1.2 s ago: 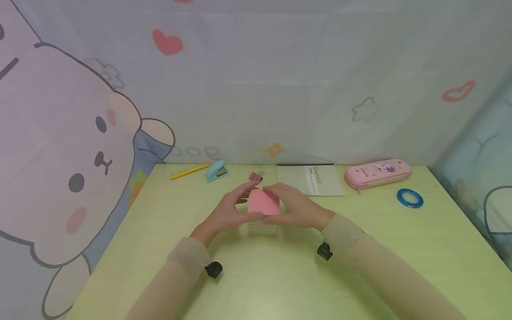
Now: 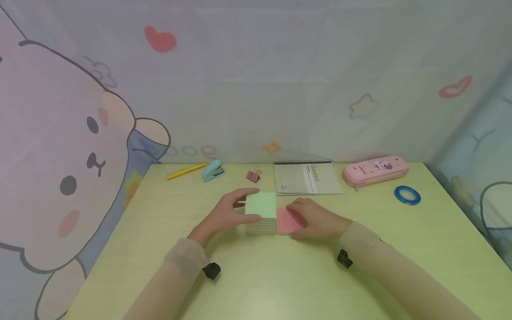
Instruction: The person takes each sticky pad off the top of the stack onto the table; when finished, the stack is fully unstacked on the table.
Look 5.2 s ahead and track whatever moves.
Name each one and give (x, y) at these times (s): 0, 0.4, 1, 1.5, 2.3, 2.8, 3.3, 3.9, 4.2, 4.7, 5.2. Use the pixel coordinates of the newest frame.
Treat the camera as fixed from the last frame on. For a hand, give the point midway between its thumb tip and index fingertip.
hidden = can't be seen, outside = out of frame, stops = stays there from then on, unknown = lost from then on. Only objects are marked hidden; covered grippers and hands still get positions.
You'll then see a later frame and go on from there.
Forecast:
green sticky pad: (261, 204) (261, 204) (261, 204) (261, 204) (308, 207) (321, 218) (320, 221) stops
right hand: (286, 217) (285, 218) (268, 201) (260, 201) (304, 206) (315, 215) (314, 217) (314, 218) (304, 208) (264, 206) (259, 204)

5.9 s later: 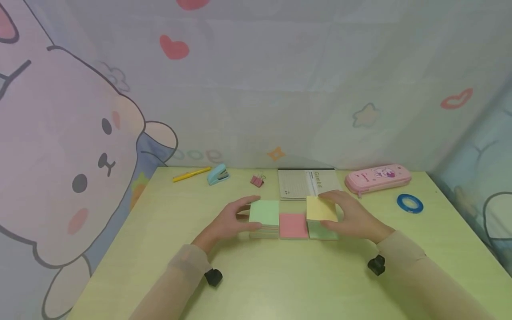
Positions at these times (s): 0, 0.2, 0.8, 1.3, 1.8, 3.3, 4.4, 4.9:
yellow sticky pad: (322, 209) (339, 216) (351, 226) stops
green sticky pad: (264, 212) (264, 212) (264, 212) (264, 212) (264, 212) (295, 211) (378, 222) (381, 228)
right hand: (314, 206) (330, 212) (342, 222) (343, 222) (329, 214) (287, 209) (367, 219) (368, 225)

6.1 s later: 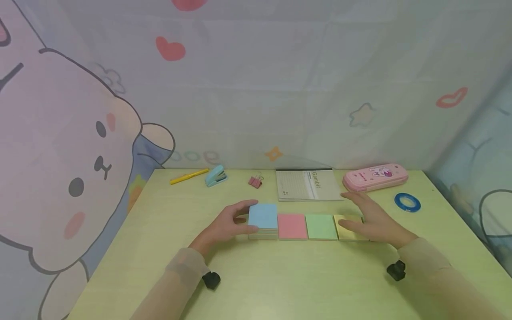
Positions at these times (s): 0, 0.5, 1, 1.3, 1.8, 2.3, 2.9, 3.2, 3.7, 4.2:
blue sticky pad: (262, 216) (262, 216) (263, 214) (273, 216) (290, 233) (275, 257) (275, 261) (268, 258) (263, 256) (263, 256)
right hand: (333, 204) (275, 211) (264, 212) (272, 215) (289, 233) (277, 256) (286, 258) (279, 256) stops

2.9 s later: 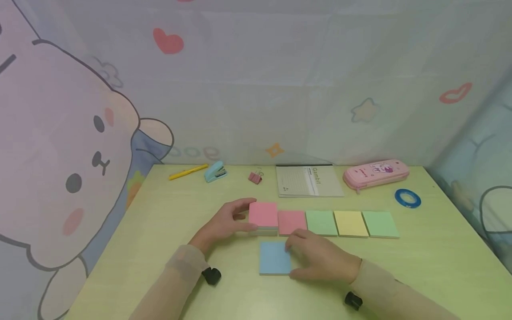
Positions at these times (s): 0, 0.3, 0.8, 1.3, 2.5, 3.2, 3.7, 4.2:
blue sticky pad: (275, 258) (267, 255) (262, 253) stops
pink sticky pad: (262, 214) (262, 214) (262, 214) (262, 214) (262, 214) (263, 215) (290, 226) (300, 259)
right hand: (285, 254) (279, 253) (276, 253) (275, 252) (276, 232) (259, 214) (285, 226) (296, 258)

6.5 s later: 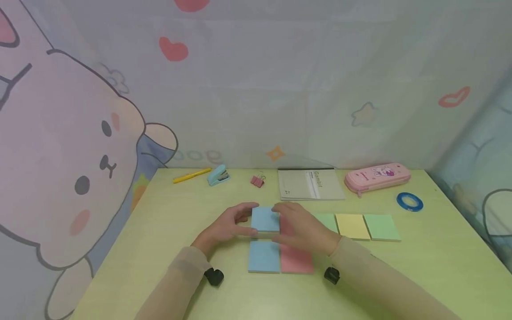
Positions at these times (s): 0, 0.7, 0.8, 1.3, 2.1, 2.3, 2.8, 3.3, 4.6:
blue sticky pad: (265, 219) (266, 219) (269, 218) (315, 229) (332, 259) stops
right hand: (270, 221) (266, 218) (268, 218) (310, 229) (327, 259) (325, 258) (325, 258) (321, 246) (263, 220)

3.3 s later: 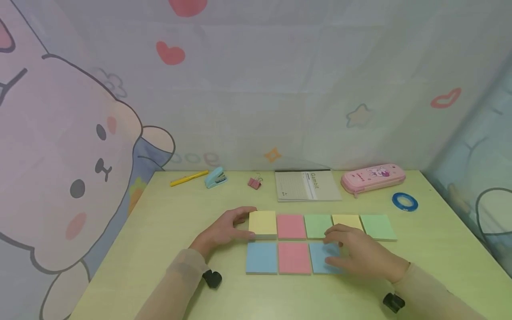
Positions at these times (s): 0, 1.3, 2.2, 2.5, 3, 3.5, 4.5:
yellow sticky pad: (262, 222) (262, 222) (311, 225) (341, 236) (365, 256) (362, 259) (359, 258)
right hand: (318, 247) (261, 221) (307, 226) (335, 237) (358, 256) (355, 261) (352, 260)

